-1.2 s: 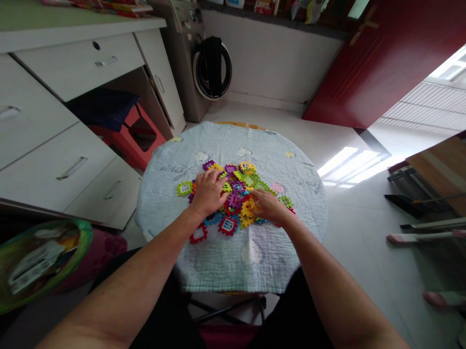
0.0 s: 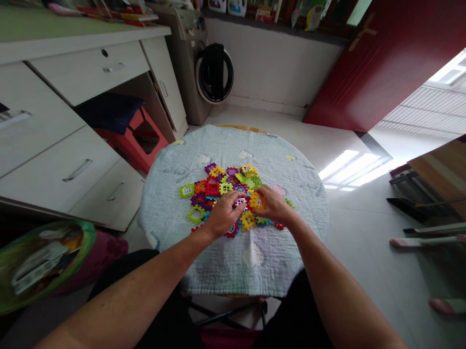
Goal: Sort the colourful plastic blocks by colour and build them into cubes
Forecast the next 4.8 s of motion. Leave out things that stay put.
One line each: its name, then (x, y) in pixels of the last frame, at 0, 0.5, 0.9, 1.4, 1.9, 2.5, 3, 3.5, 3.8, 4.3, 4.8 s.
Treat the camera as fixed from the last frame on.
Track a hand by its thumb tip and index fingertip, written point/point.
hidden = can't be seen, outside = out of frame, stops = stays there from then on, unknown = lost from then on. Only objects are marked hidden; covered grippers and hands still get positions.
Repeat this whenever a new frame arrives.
yellow block tile stack: (254, 201) (250, 208) (246, 210) (252, 207) (302, 182) (299, 178) stops
yellow tile with white window: (248, 170) (248, 170) (248, 170) (248, 170) (248, 170) (248, 170) (248, 170) (243, 172) (250, 179) (249, 181) (275, 190)
left hand: (246, 204)/(249, 199) (245, 201)/(254, 203) (241, 196)/(257, 203) (243, 197)/(257, 202) (240, 201)/(249, 195) (236, 200)/(246, 193) (224, 185)/(227, 179) (224, 190)/(222, 182) (225, 196)/(221, 191) (217, 191)/(218, 187) (227, 195)/(229, 190)
right hand: (252, 211)/(253, 196) (244, 221)/(241, 201) (243, 223)/(237, 198) (249, 215)/(246, 199) (298, 189)/(300, 178) (297, 185)/(299, 175) (293, 181)/(298, 164) (247, 174)/(245, 172) (258, 187)/(254, 187) (246, 185)/(248, 179) (274, 195)/(273, 186)

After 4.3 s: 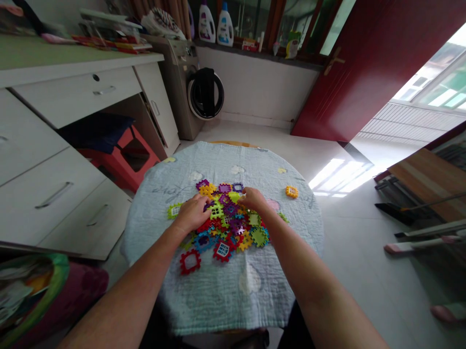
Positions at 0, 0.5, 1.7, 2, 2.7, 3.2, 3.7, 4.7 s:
yellow tile with white window: (242, 197) (269, 205) stops
green block tile: (258, 237) (258, 237) (258, 237) (258, 237) hidden hidden hidden (259, 215)
left hand: (209, 210)/(210, 205) (220, 214)/(222, 208) (213, 221)/(214, 203) (228, 220)/(231, 214) (234, 227)/(236, 224) (201, 216)/(205, 204) (203, 214)/(207, 205) (215, 215)/(217, 204)
right hand: (239, 201)/(242, 195) (268, 210)/(266, 201) (264, 220)/(263, 218) (269, 224)/(266, 221) (264, 244)/(259, 239) (270, 218)/(261, 216) (263, 233)/(261, 213) (258, 226)/(260, 214)

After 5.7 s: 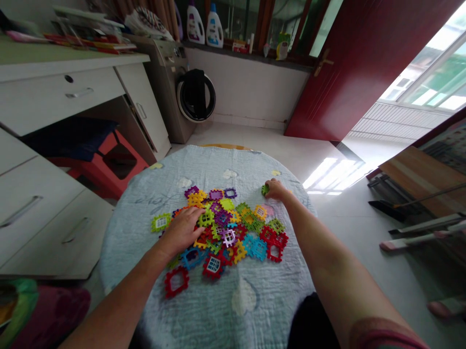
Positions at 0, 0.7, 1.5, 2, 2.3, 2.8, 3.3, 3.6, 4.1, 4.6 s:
green lattice tile: hidden hidden hidden hidden hidden hidden (258, 216) (259, 225) (267, 224) (276, 223)
left hand: (203, 227)/(206, 214) (201, 226)/(210, 214) (230, 257)/(230, 241) (229, 246)/(230, 246) (228, 245)/(229, 246) (224, 236)/(226, 236) stops
right hand: (267, 196)/(265, 187) (276, 204)/(272, 194) (267, 228)/(266, 223) (264, 229)/(262, 227) (272, 242)/(263, 240) (262, 228)/(260, 222) (260, 221)/(258, 218) (268, 227)/(264, 219) (261, 228)/(269, 218) (283, 215)/(286, 205)

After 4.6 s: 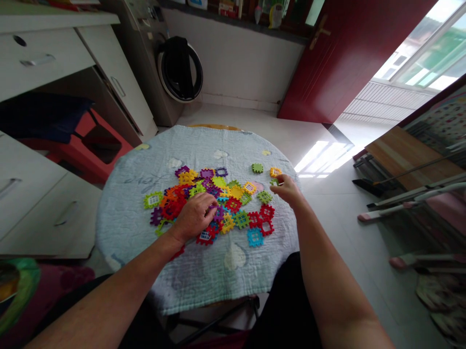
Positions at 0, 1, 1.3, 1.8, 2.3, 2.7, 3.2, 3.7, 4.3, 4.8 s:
green lattice tile: (264, 197) (263, 194) (259, 195) (245, 201) (242, 211) (245, 209) (247, 201) (249, 200) (245, 201) (260, 167)
left hand: (216, 209)/(217, 209) (216, 208)/(217, 208) (215, 208)/(217, 209) (214, 207)/(216, 207) (206, 200)/(208, 200) (181, 203)/(186, 197) (182, 193)/(184, 189) stops
right hand: (271, 189)/(274, 180) (259, 202)/(265, 194) (258, 204)/(257, 193) (247, 225)/(233, 214) (247, 222)/(239, 211) (250, 220)/(244, 206) (250, 214)/(247, 200) (254, 209)/(251, 196) (251, 211)/(244, 198) (260, 175)/(261, 165)

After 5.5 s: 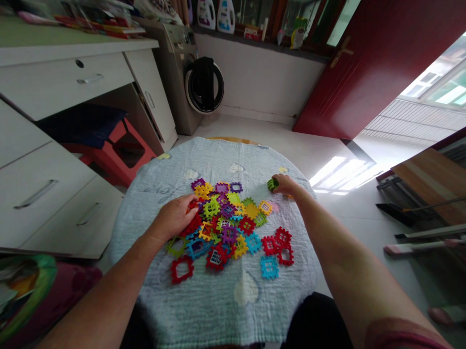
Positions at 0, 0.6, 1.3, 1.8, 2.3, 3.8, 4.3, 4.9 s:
red frame tile: (285, 255) (285, 255) (285, 255) (285, 255) (283, 240) (254, 238) (258, 202) (250, 181)
left hand: (197, 208)/(199, 202) (196, 208)/(197, 203) (204, 216)/(206, 210) (199, 215)/(201, 207) (195, 218)/(198, 211) (199, 221)/(204, 217) (203, 216)/(209, 212) (202, 214)/(207, 210)
right hand: (274, 191)/(272, 180) (274, 192)/(270, 181) (290, 234)/(287, 225) (289, 253)/(284, 244) (282, 240)/(277, 238) (259, 235)/(248, 230) (253, 205)/(254, 200) (247, 186)/(253, 180)

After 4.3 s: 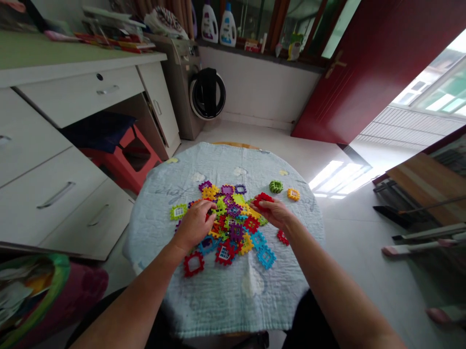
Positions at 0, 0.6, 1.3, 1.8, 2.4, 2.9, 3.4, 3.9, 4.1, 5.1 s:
red frame tile: (263, 201) (253, 183) stops
purple frame tile: (240, 189) (240, 189) (240, 189) (240, 189) (246, 196) (243, 184) (252, 193) (266, 217) (264, 220) (267, 218)
left hand: (213, 214)/(218, 211) (212, 213)/(216, 209) (213, 213)/(216, 209) (213, 213)/(217, 209) (211, 220)/(212, 212) (211, 222)/(213, 214) (209, 214)/(218, 210) (208, 208)/(208, 203) (230, 219)/(224, 206) (231, 255)/(237, 255)
right hand: (258, 204)/(258, 200) (250, 188)/(256, 183) (254, 189)/(254, 181) (251, 187)/(251, 177) (249, 204)/(246, 192) (246, 191)/(241, 179) (253, 197)/(247, 189) (261, 221)/(257, 217) (258, 227)/(256, 225) (266, 227)/(263, 223)

